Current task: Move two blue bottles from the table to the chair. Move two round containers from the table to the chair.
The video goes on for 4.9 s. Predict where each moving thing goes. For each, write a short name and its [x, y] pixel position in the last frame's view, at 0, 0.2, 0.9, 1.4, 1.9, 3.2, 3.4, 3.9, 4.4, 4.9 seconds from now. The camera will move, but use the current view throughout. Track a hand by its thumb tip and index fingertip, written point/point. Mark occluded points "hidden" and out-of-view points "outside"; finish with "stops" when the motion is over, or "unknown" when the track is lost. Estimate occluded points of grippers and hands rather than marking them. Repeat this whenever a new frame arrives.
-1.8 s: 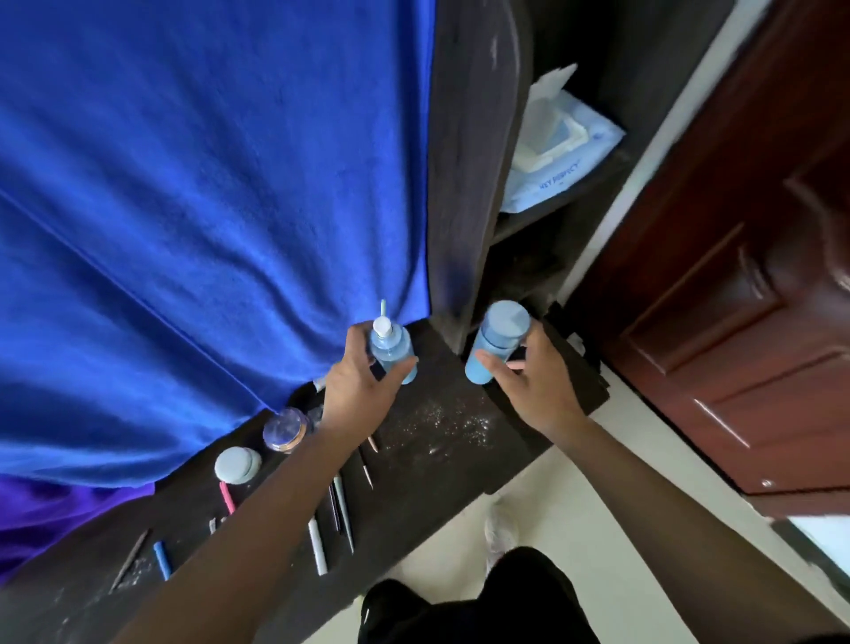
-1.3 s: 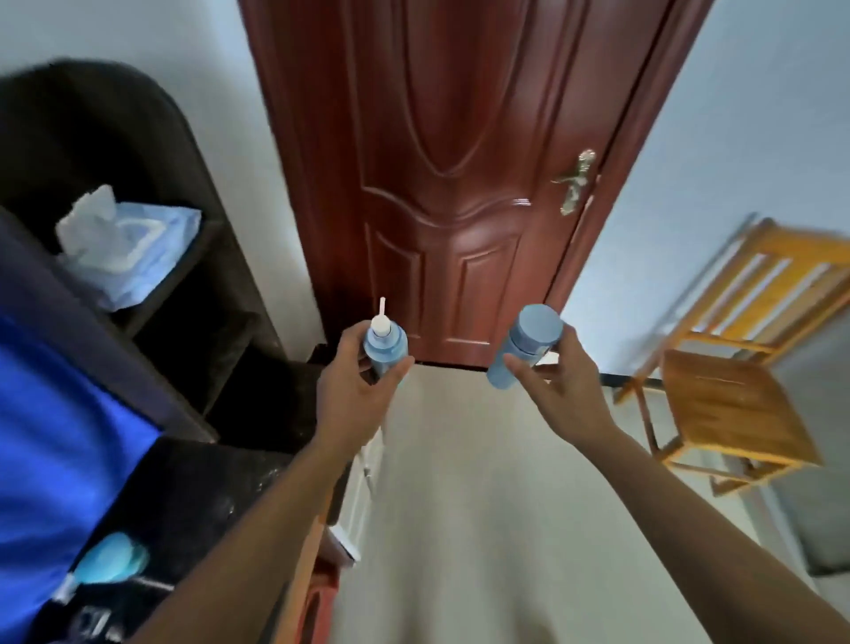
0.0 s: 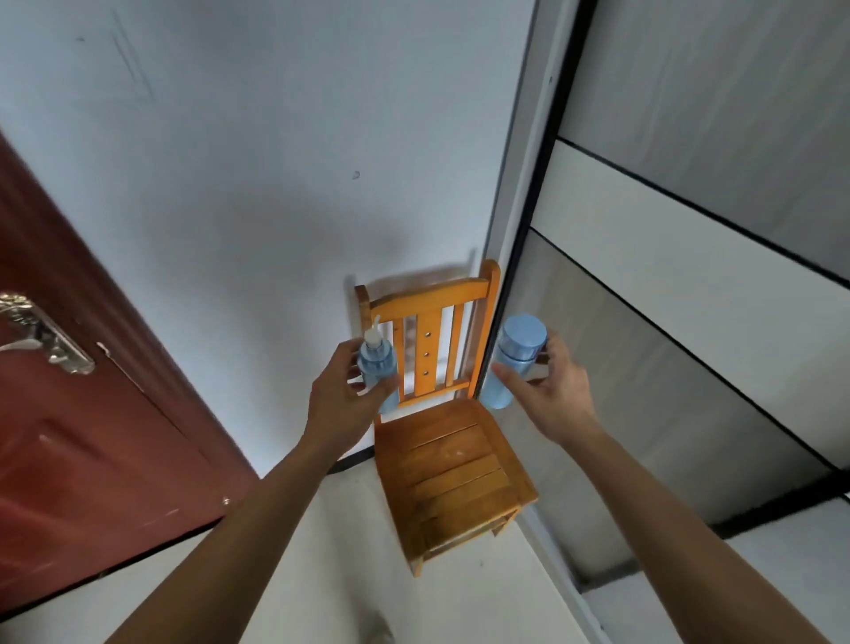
blue pump bottle: [377, 363] [419, 337] [413, 387] [402, 421] [398, 421] hidden hidden hidden hidden hidden
blue bottle with round cap: [514, 359] [526, 328] [474, 371] [435, 412] [422, 411] hidden hidden hidden hidden hidden
left hand: [401, 374]/[376, 343] [439, 346]/[416, 322] [423, 392]/[405, 379] [412, 426]/[397, 415] [405, 426]/[393, 414] unknown
right hand: [494, 364]/[527, 328] [510, 332]/[537, 304] [463, 374]/[473, 359] [426, 421]/[437, 402] [416, 426]/[424, 398] unknown

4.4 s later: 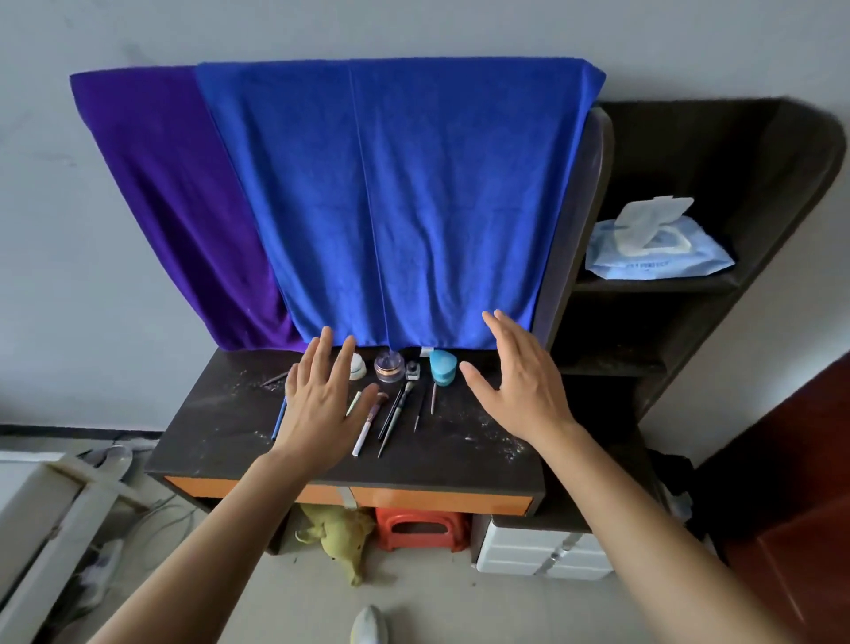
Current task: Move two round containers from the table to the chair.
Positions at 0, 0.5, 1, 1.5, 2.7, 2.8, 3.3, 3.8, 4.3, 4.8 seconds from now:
round container with rose-gold lid: [389, 367] [389, 367] [392, 364] [400, 297] hidden hidden hidden hidden hidden hidden
rounded teal container: [442, 367] [442, 367] [445, 365] [478, 307] hidden hidden hidden hidden hidden hidden
left hand: [374, 385]/[348, 337] [384, 354]/[379, 332] [394, 376]/[388, 354] [411, 309]/[402, 281] unknown
right hand: [467, 363]/[489, 314] [434, 339]/[457, 311] [434, 374]/[451, 351] [458, 319]/[485, 289] unknown

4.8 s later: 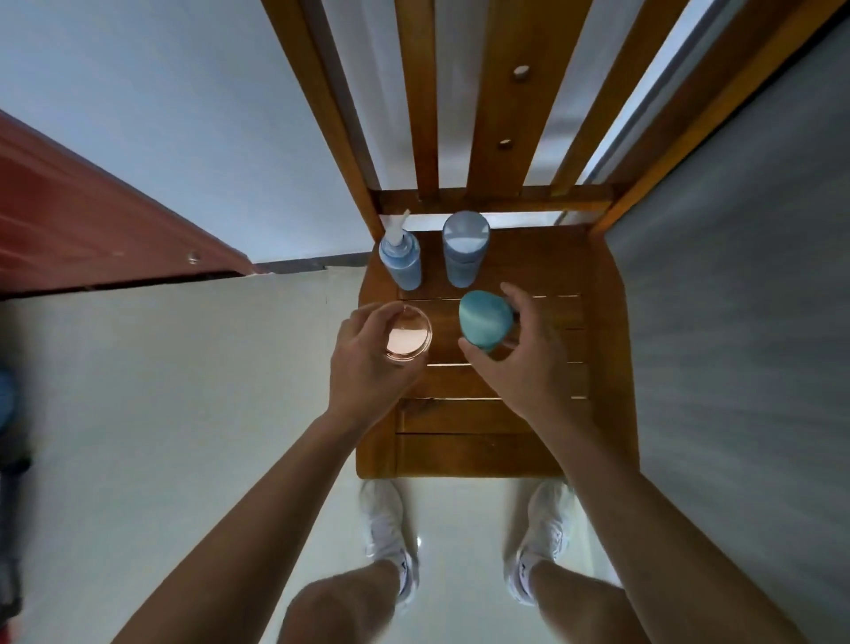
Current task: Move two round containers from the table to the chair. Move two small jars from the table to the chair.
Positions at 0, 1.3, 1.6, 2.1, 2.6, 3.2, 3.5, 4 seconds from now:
rounded teal container: [486, 320] [460, 309] stops

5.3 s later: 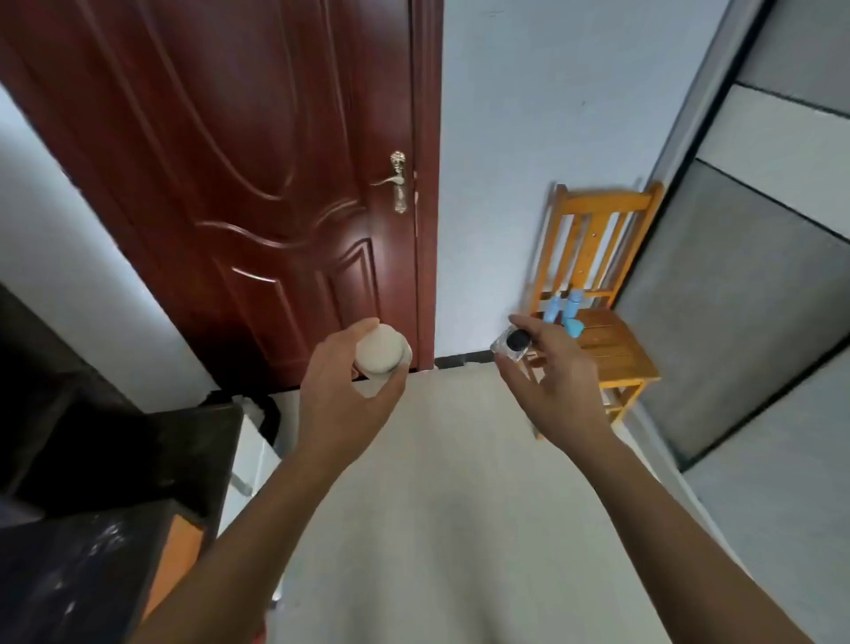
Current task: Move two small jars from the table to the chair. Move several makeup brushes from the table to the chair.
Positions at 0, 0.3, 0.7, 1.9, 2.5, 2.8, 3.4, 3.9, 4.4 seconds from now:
small white jar: [381, 352] [581, 296] [595, 230] [629, 234] [593, 310] [584, 314] stops
small square glass jar with black cap: [513, 343] [695, 305] [685, 238] [658, 228] [614, 305] [600, 312] stops
left hand: [407, 367]/[379, 323] [601, 313]/[576, 273] [609, 245]/[592, 215] [641, 242]/[625, 225] [599, 316]/[589, 303] [587, 325]/[581, 307] [616, 202]/[594, 198] [603, 165]/[566, 157] [572, 444]/[517, 499]
right hand: [500, 359]/[512, 322] [683, 313]/[691, 287] [675, 242]/[683, 224] [652, 227]/[651, 223] [608, 305]/[610, 302] [596, 313]/[597, 306] [646, 199]/[643, 196] [607, 138]/[573, 143] [526, 331]/[461, 282]

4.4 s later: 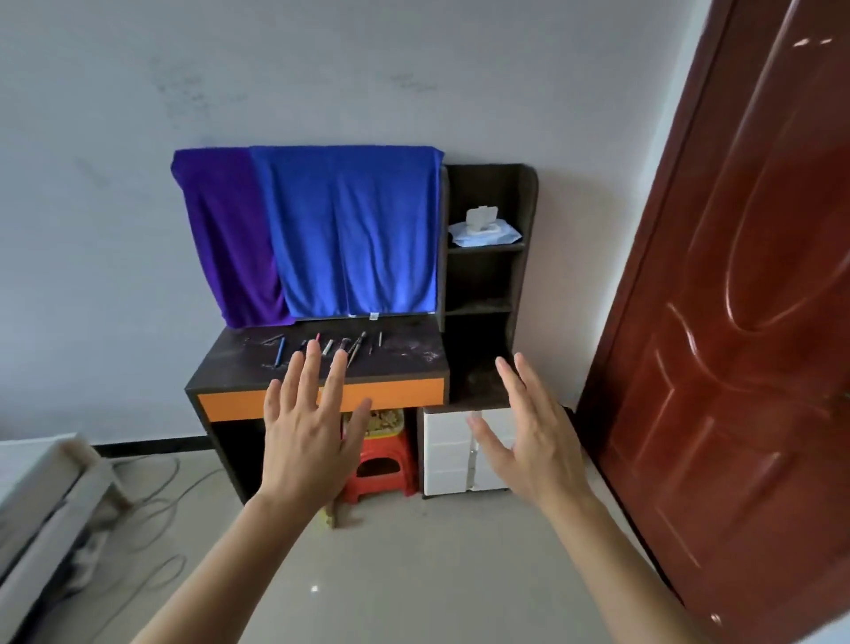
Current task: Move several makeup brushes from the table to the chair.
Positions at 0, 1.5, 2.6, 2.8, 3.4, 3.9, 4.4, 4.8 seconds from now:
pink pencil and small black brush bunch: [317, 340] [317, 340] [321, 335] [328, 299] [389, 267] [440, 358] outside outside
green and black makeup brush bunch: [356, 348] [356, 348] [362, 333] [369, 302] [408, 285] [437, 416] outside outside
left hand: [365, 401]/[337, 357] [314, 323]/[304, 318] [316, 341]/[317, 342] [324, 308]/[325, 307] [387, 275]/[387, 266] [436, 365]/[439, 356] [581, 643]/[592, 639] outside
right hand: [475, 413]/[504, 357] [356, 320]/[367, 313] [360, 335]/[364, 338] [367, 305]/[371, 307] [412, 289]/[413, 289] [449, 417]/[447, 422] outside outside

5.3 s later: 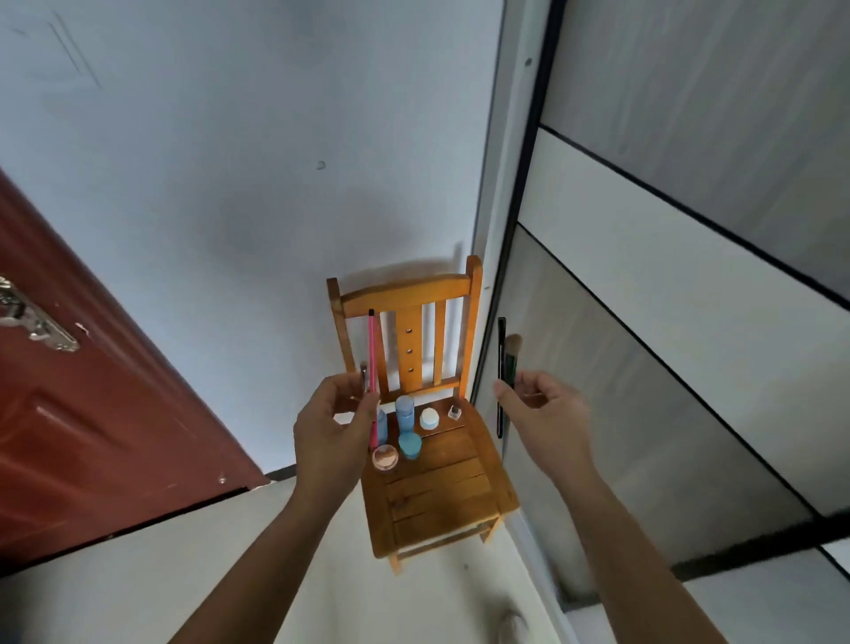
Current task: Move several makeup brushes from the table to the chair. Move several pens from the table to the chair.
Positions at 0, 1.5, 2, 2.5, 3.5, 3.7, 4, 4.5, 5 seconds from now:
pink pencil and small black brush bunch: [372, 380] [406, 482] [406, 477] [406, 477] hidden hidden hidden hidden hidden
green and black makeup brush bunch: [506, 381] [434, 467] [432, 468] [432, 468] hidden hidden hidden hidden hidden
left hand: [372, 390]/[366, 380] [406, 482]/[403, 480] [403, 471]/[393, 466] [329, 349]/[298, 327] unknown
right hand: [497, 378]/[502, 381] [428, 464]/[432, 467] [435, 453]/[440, 450] [396, 299]/[404, 267] unknown

